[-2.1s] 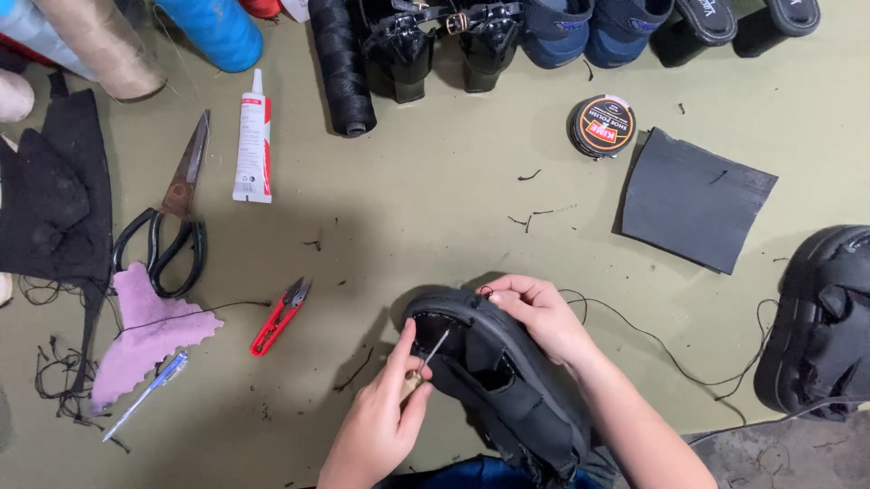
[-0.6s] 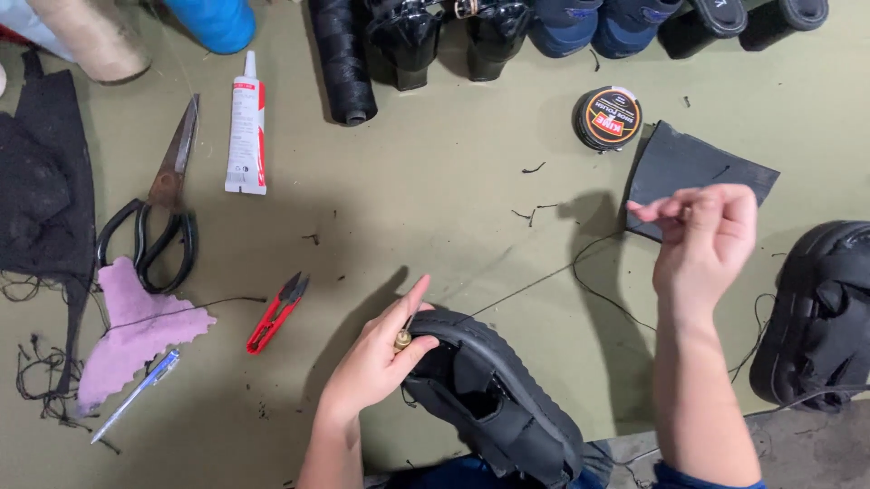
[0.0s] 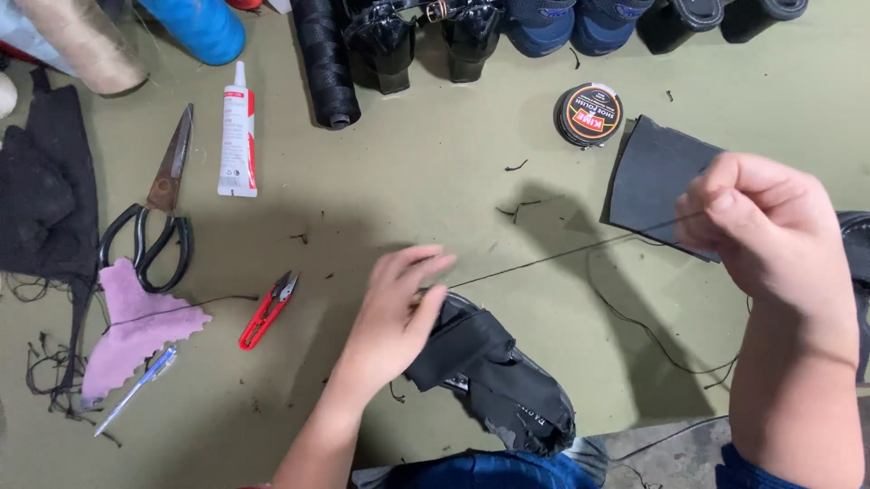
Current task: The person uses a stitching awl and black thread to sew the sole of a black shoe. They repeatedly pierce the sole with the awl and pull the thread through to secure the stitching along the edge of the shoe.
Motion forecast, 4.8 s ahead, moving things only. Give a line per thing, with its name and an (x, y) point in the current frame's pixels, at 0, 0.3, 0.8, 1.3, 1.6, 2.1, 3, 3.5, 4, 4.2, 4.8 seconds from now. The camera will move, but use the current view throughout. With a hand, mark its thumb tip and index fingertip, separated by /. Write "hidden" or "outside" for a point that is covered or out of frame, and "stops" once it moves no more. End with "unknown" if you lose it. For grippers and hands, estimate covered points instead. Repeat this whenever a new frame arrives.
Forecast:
black sandal: (487, 374) (477, 375) (491, 372) (504, 364) (504, 364) (496, 363) (490, 360) (495, 362) (488, 359) (487, 356) (484, 353)
wooden-handled stitching awl: (427, 294) (448, 272) (466, 251) (589, 182) (521, 245) (460, 248) (437, 268) (425, 270) (422, 269) (418, 268) (390, 274)
long black stitching thread: (598, 244) (607, 202) (634, 165) (704, 141) (690, 161) (606, 198) (593, 214) (616, 242) (624, 238) (665, 223) (567, 203)
left hand: (438, 287)/(453, 264) (469, 277)/(477, 286) (488, 257)/(499, 273) (625, 196)/(629, 219) (536, 256)/(542, 270) (491, 257)/(494, 264) (468, 269)/(479, 274) (458, 268)/(467, 271) (456, 262)/(456, 270) (456, 259)/(463, 259) (407, 229)/(421, 210)
right hand: (713, 195)/(723, 222) (761, 112)/(734, 153) outside/(831, 47) outside outside (690, 122)/(685, 104) (737, 156)/(740, 155) unknown

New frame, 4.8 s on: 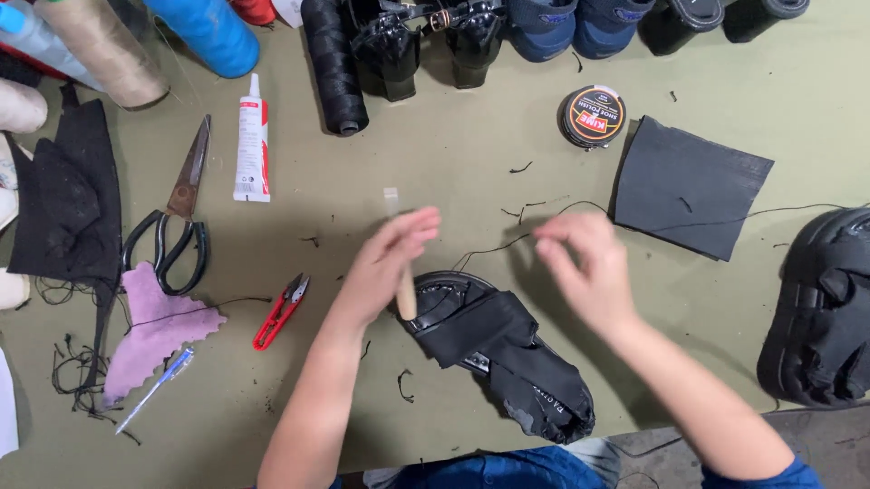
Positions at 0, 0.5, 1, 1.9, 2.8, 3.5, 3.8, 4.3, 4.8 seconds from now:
black sandal: (498, 353) (485, 369) (484, 363) (483, 360) (489, 358) (497, 358) (499, 364) stops
wooden-handled stitching awl: (404, 276) (380, 353) (409, 352) (427, 358) (438, 355) (435, 379) (436, 382) (428, 378) (436, 376)
long black stitching thread: (578, 204) (610, 223) stops
left hand: (419, 231)/(433, 212) (384, 366)/(396, 321) (413, 368)/(412, 328) (429, 377)/(420, 336) (438, 374)/(438, 338) (433, 393)/(431, 366) (432, 397)/(431, 369) (425, 389)/(424, 364) (437, 389)/(436, 360)
right hand: (536, 247)/(531, 234) (506, 354)/(500, 303) (518, 362)/(475, 333) (497, 357)/(478, 342) (504, 325)/(500, 288) (487, 352)/(449, 289) (485, 362)/(451, 295) (479, 369)/(449, 300) (477, 371)/(448, 299)

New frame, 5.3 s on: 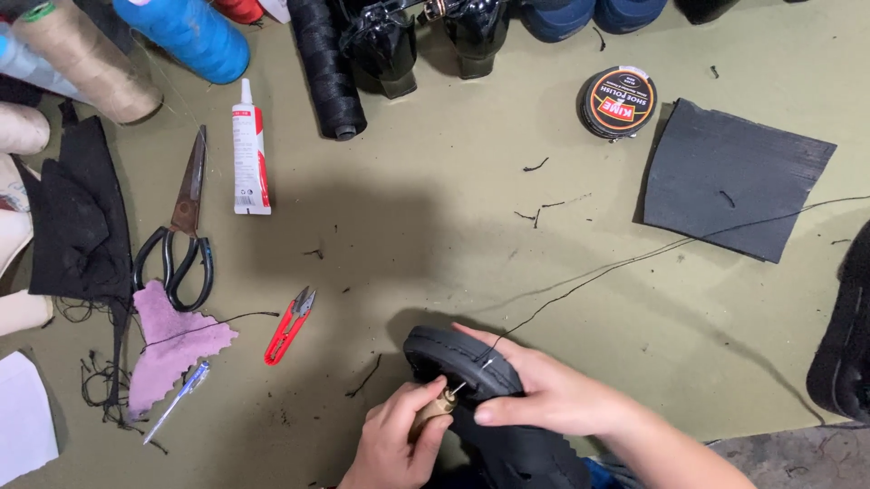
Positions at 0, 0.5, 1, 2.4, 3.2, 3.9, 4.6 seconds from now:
black sandal: (495, 414) (496, 415) (497, 414) (502, 412) (504, 389) (485, 389) (483, 390)
wooden-handled stitching awl: (442, 401) (434, 393) (439, 382) (442, 380) (450, 348) (449, 348) (439, 364)
long black stitching thread: (632, 259) (529, 329) (488, 296) (645, 286) (643, 306) (597, 335) (597, 335)
left hand: (442, 416)/(439, 383) (433, 404)/(433, 374) (439, 397)/(436, 364) (442, 391)/(443, 361) (443, 360)/(449, 336) (438, 358)/(435, 334) (428, 368)/(428, 359)
right hand: (483, 411)/(453, 338) (545, 331)/(549, 336) (505, 266)/(494, 271) (510, 355)/(505, 337) (512, 308)/(485, 300) (464, 340)/(475, 299) (459, 335)/(479, 302)

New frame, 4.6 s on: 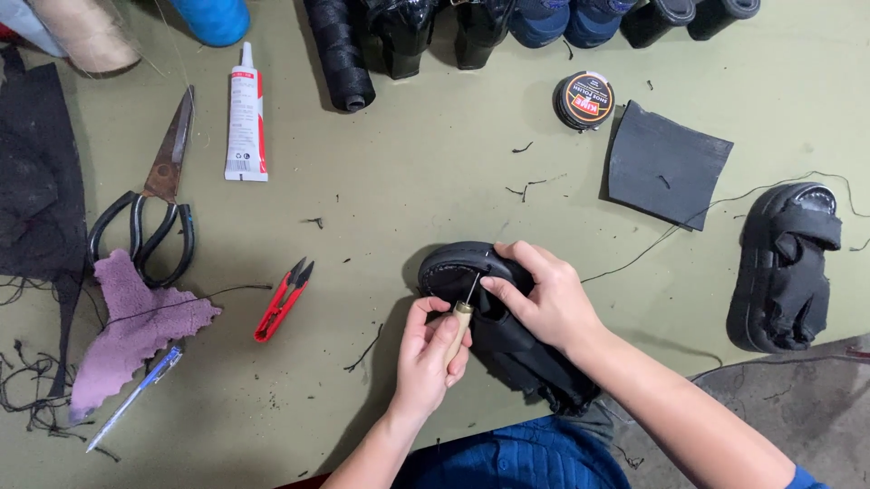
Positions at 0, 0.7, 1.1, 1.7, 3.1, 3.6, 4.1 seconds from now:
black sandal: (508, 330) (509, 337) (509, 337) (511, 331) (502, 359) (511, 360) (516, 359)
wooden-handled stitching awl: (461, 315) (453, 341) (444, 346) (426, 319) (424, 257) (437, 279) (439, 288)
long black stitching thread: (652, 244) (652, 244) (652, 244) (652, 244) (647, 241) (626, 237) (610, 266)
left hand: (451, 318)/(448, 313) (449, 354)/(452, 323) (441, 358)/(443, 329) (416, 333)/(428, 305) (452, 260)/(461, 251) (469, 294)/(478, 271) (473, 305)/(483, 282)
right hand: (487, 280)/(498, 254) (493, 283)/(497, 261) (488, 289)/(487, 255) (485, 286)/(487, 243) (515, 310)/(518, 286) (561, 298)/(561, 311) (696, 304)/(687, 320)

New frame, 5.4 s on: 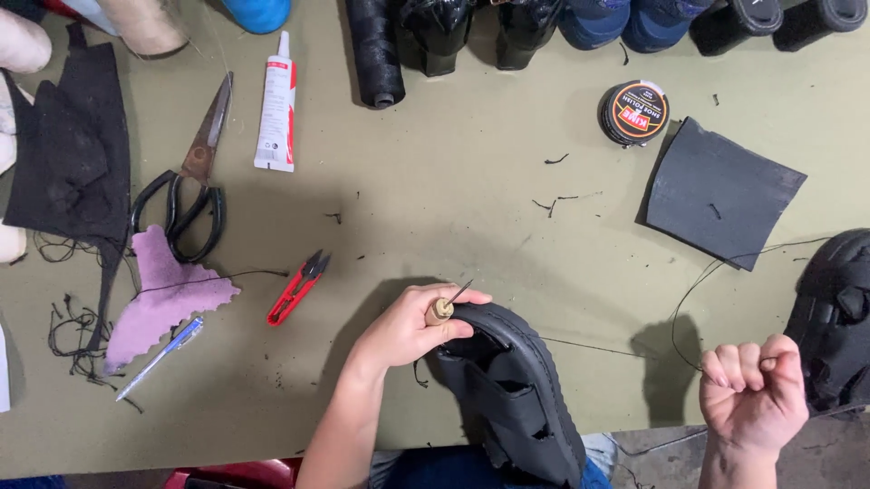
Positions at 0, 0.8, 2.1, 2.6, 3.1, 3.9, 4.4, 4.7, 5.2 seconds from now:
black sandal: (508, 397) (479, 315) (445, 331) (444, 334) (447, 335) (451, 342) (445, 336) (460, 344) (475, 341)
wooden-handled stitching awl: (440, 310) hidden (341, 319) (342, 320) (347, 323) (332, 322) (328, 320) (359, 321) (384, 328)
long black stitching thread: (674, 326) (653, 303) (618, 227) (631, 237) (650, 251) (645, 261) (613, 210) (639, 184) (639, 184)
left hand: (473, 328)/(487, 303) (441, 294)/(439, 249) (375, 317)/(370, 311) (377, 311)/(368, 311) (381, 321)/(371, 315) (367, 332)/(355, 326) (363, 327)/(354, 321) (387, 336)/(380, 328) (412, 334)/(416, 332)
right hand: (779, 354)/(772, 376) (505, 378)/(511, 320) (853, 203)/(841, 196) unknown

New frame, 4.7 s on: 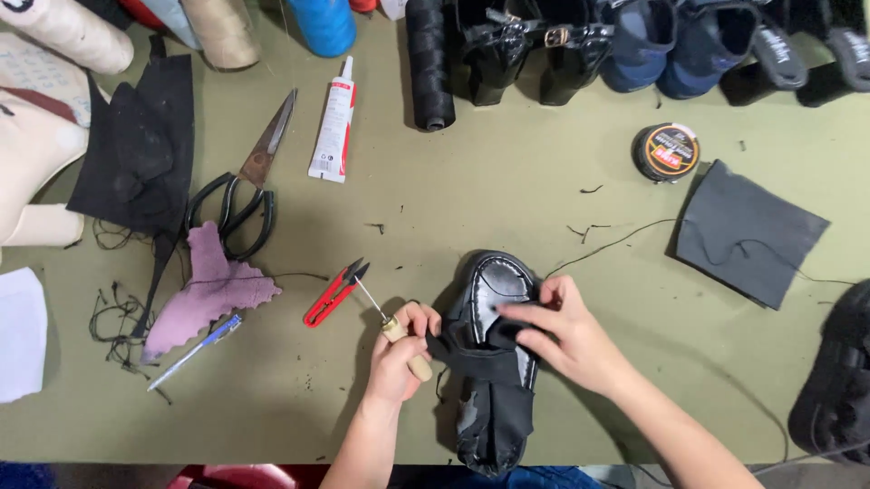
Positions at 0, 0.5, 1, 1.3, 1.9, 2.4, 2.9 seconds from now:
black sandal: (492, 360) (505, 358) (509, 357) (511, 358) (518, 354) (523, 357) (508, 360)
wooden-handled stitching awl: (394, 330) (418, 338) (432, 373) (464, 323) (469, 286) (494, 379) (403, 368)
left hand: (420, 346)/(414, 339) (444, 347)/(449, 345) (444, 369)/(463, 359) (475, 294)/(485, 276) (492, 269)/(487, 269) (534, 384)/(541, 380) (446, 364)/(449, 367)
right hand: (528, 329)/(513, 305) (546, 328)/(563, 348) (547, 333)/(561, 345) (553, 330)/(558, 340) (563, 326)/(558, 337) (567, 322)/(560, 337) (536, 336)/(529, 334)

